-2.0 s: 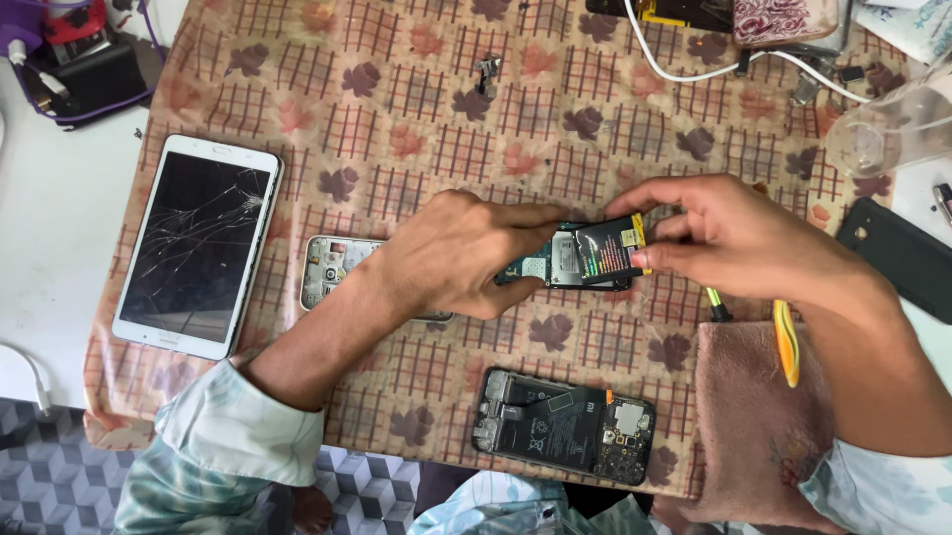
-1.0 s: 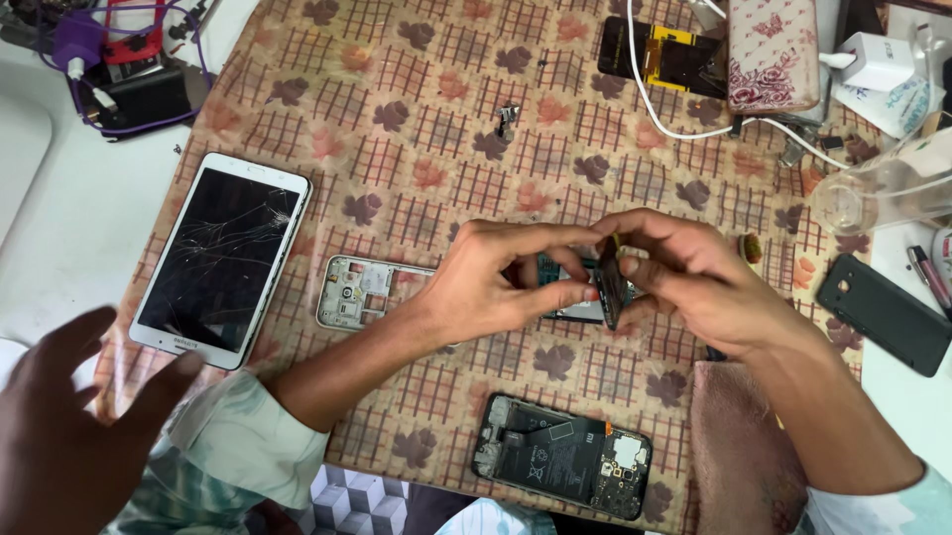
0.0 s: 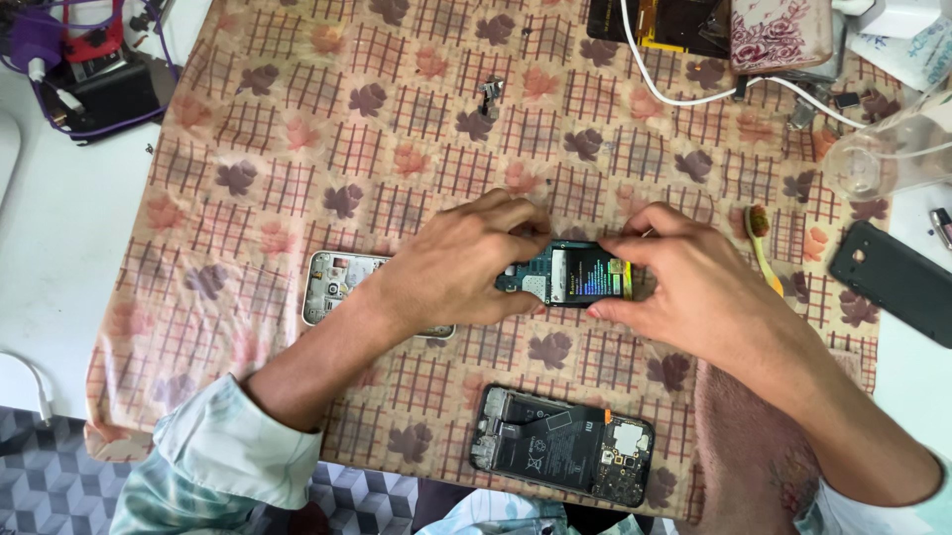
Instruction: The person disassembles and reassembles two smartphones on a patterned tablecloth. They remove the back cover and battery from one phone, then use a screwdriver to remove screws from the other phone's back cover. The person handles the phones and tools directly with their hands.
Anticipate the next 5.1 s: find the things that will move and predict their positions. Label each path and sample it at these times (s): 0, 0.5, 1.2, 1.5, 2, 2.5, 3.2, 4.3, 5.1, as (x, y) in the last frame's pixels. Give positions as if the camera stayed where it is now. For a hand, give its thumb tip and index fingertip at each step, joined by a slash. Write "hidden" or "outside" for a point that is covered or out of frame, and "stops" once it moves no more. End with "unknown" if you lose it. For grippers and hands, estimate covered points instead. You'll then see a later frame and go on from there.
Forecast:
black battery with yellow strip: (598, 275) (584, 275) (589, 277) (590, 277) (599, 279) (593, 291) (593, 285) (774, 186) (810, 192)
phone body with teal circuit board: (565, 275) (555, 276) (564, 276) (571, 274) (583, 275) (576, 282) (575, 279) (754, 146) (791, 149)
white phone housing frame: (379, 294) (379, 294) (379, 294) (379, 294) (379, 294) (379, 294) (379, 294) (379, 294) (584, 316)
left hand: (526, 307)/(540, 259) (528, 303)/(537, 260) (545, 304)/(551, 253) (548, 299)/(549, 242) (550, 297)/(559, 235) (564, 294)/(573, 269) (558, 294)/(564, 260) (467, 200)/(475, 186) (581, 358)/(600, 267)
right hand: (599, 317)/(611, 251) (583, 320)/(585, 259) (586, 297)/(581, 258) (596, 298)/(581, 259) (621, 304)/(604, 249) (606, 299)/(584, 289) (600, 298)/(577, 266) (785, 163)/(765, 127) (826, 160)/(809, 110)

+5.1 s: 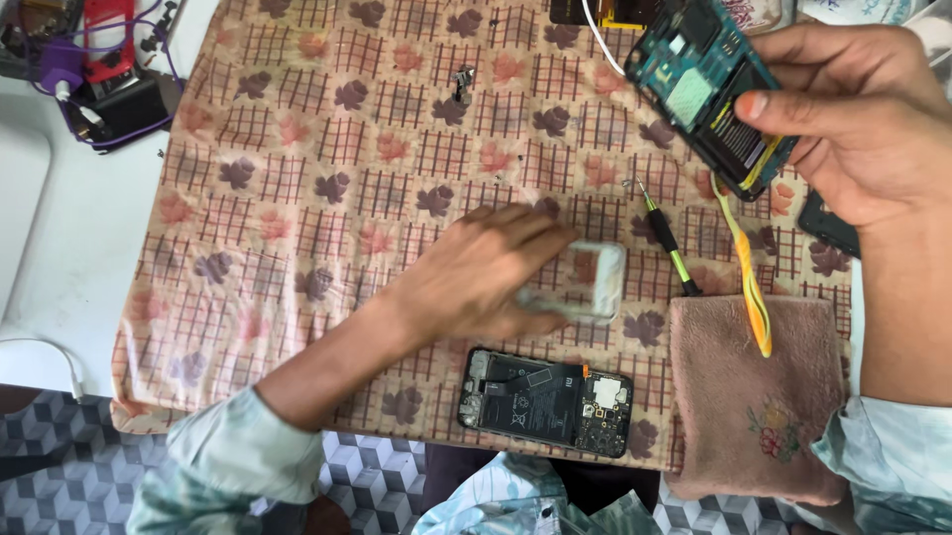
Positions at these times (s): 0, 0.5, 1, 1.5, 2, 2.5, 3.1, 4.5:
black battery with yellow strip: (742, 138) (727, 165) (618, 262) (579, 251) (581, 249) (581, 249) (588, 242) (593, 263)
phone body with teal circuit board: (711, 97) (689, 142) (589, 258) (550, 248) (555, 251) (555, 251) (567, 241) (569, 260)
white phone housing frame: (550, 279) (555, 268) (441, 66) (488, 114) (541, 178) (578, 224) (567, 240) (568, 260)
left hand: (554, 322)/(565, 233) (510, 303)/(522, 213) (432, 135)/(382, 55) (449, 150)/(428, 90) (480, 192)/(488, 161) (504, 237)/(541, 212) (505, 292)/(520, 227) (529, 271)/(547, 245)
right hand: (753, 106)/(734, 61) (728, 148)/(714, 103) (606, 262)/(587, 232) (564, 259)/(558, 218) (652, 164)/(624, 173) (657, 264)/(630, 215) (637, 295)/(620, 231) (637, 266)/(617, 243)

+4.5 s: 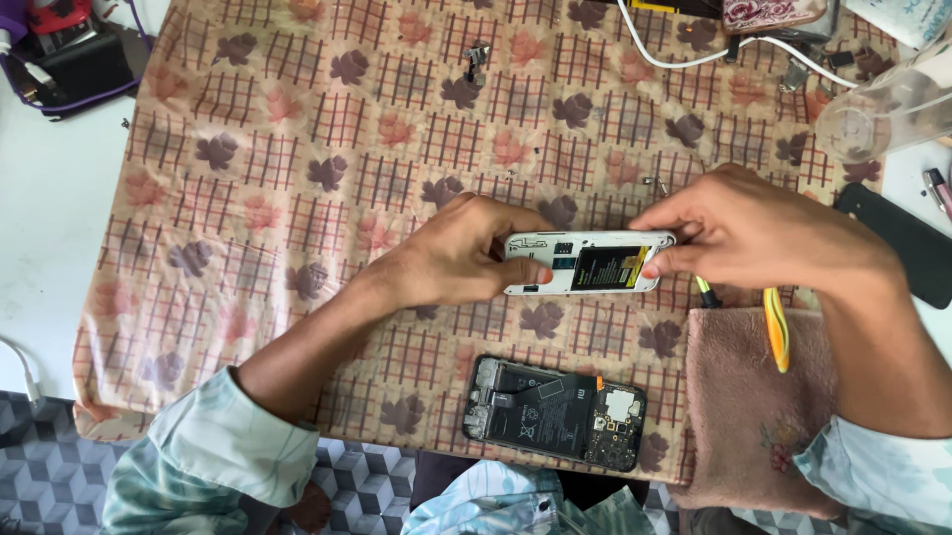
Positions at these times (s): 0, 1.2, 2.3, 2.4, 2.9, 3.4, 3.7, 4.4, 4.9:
phone body with teal circuit board: (586, 263) (590, 253) (606, 224) (603, 229) (591, 171) (587, 182) (595, 178) (652, 179) (619, 184)
white phone housing frame: (586, 263) (590, 253) (606, 219) (603, 224) (591, 171) (588, 182) (595, 176) (652, 173) (619, 184)
left hand: (544, 274)/(565, 246) (530, 260)/(559, 237) (528, 208)/(542, 190) (529, 209)/(541, 191) (526, 198)/(531, 145) (521, 200)/(529, 147) (495, 197)/(524, 159) (516, 184)/(509, 154) (506, 193)/(506, 151)
right hand: (654, 272)/(632, 245) (680, 213)/(616, 186) (628, 229)/(617, 209) (624, 227)/(616, 208) (681, 150)/(654, 164) (650, 174)/(646, 170) (635, 174)/(646, 166) (714, 182)/(746, 134) (679, 193)/(674, 165)

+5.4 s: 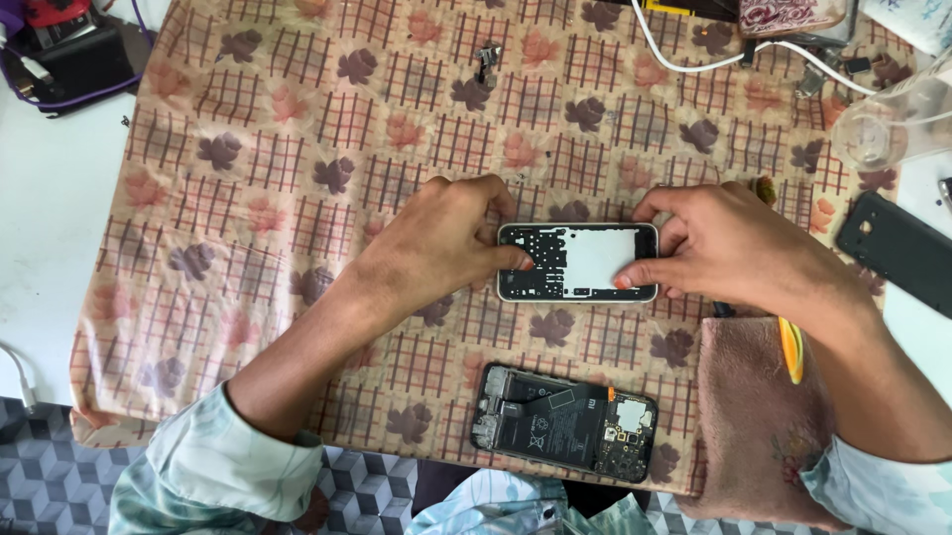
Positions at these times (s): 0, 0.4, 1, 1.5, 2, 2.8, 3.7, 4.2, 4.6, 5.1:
black battery with yellow strip: hidden (602, 247) (599, 274) (602, 282) stops
black and green screwdriver: (698, 270) (698, 270) (698, 270) (698, 270) (699, 218) (793, 190) (645, 191) (614, 183) (626, 182) (671, 232)
left hand: (512, 262)/(504, 220) (501, 243)/(519, 247) (528, 301)/(510, 232) (535, 279)/(495, 234) (524, 304)/(491, 239) (524, 303)/(492, 243) (513, 334)/(492, 242) (504, 337)/(498, 233) (527, 249)/(516, 193) (511, 307)/(502, 251)
right hand: (628, 275)/(641, 232) (641, 282)/(649, 267) (638, 292)/(621, 241) (686, 185)/(675, 168) (713, 230)/(668, 169) (746, 159)/(727, 154) (611, 193)/(602, 174) (579, 198)/(577, 179) (588, 197)/(584, 183) (628, 235)/(626, 225)

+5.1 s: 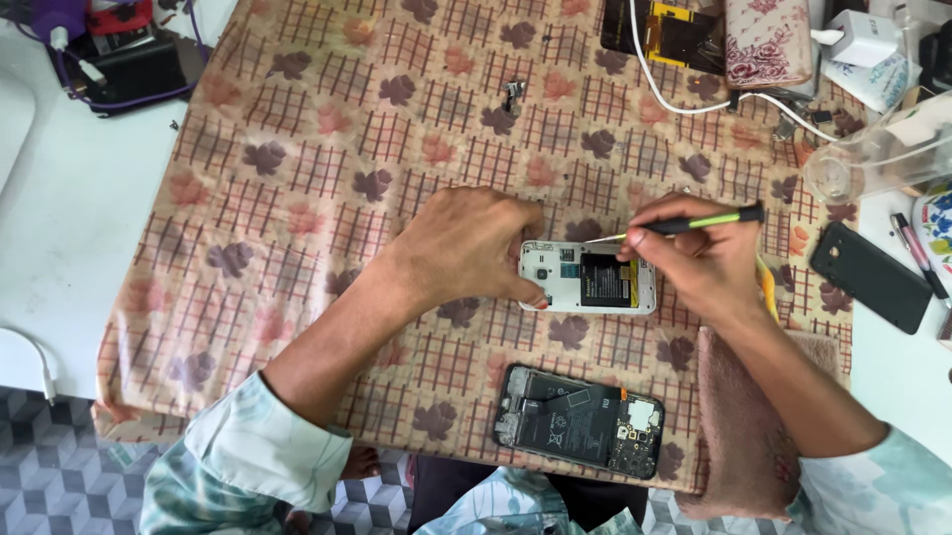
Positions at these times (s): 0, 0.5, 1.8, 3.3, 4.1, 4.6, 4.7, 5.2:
black and green screwdriver: (677, 226) (684, 226) (691, 222) (646, 211) (613, 221) (614, 218) (615, 218) (610, 225)
left hand: (525, 299)/(515, 247) (523, 301)/(515, 241) (536, 296)/(532, 236) (562, 282)/(517, 274) (531, 323)/(527, 243) stops
right hand: (631, 232)/(629, 222) (633, 238)/(635, 230) (632, 242)/(656, 213) (625, 238)/(683, 190) (613, 244)/(642, 193) (610, 246)/(643, 197) (609, 249)/(642, 195) (603, 252)/(648, 219)

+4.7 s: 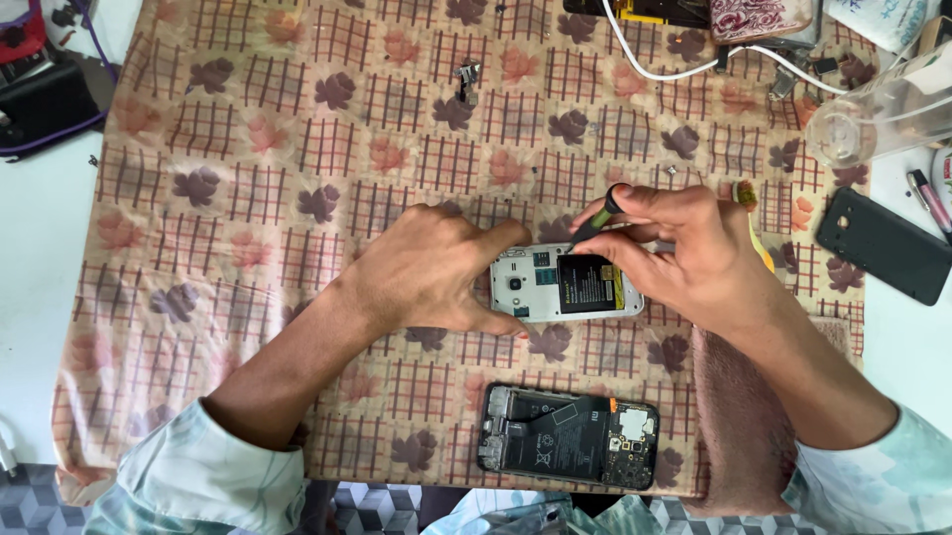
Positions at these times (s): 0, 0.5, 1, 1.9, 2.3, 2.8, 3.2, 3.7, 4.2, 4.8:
black and green screwdriver: (593, 223) (590, 230) (600, 225) (612, 210) (609, 219) (593, 226) (594, 223) (593, 231) (593, 234) (587, 240)
right hand: (594, 251)/(624, 194) (588, 255)/(634, 218) (596, 252)/(639, 190) (598, 236)/(652, 195) (582, 243)/(626, 206) (581, 251)/(623, 216) (591, 244)/(644, 202) (581, 260)/(648, 219) (583, 258)/(643, 224) (570, 266)/(610, 231)

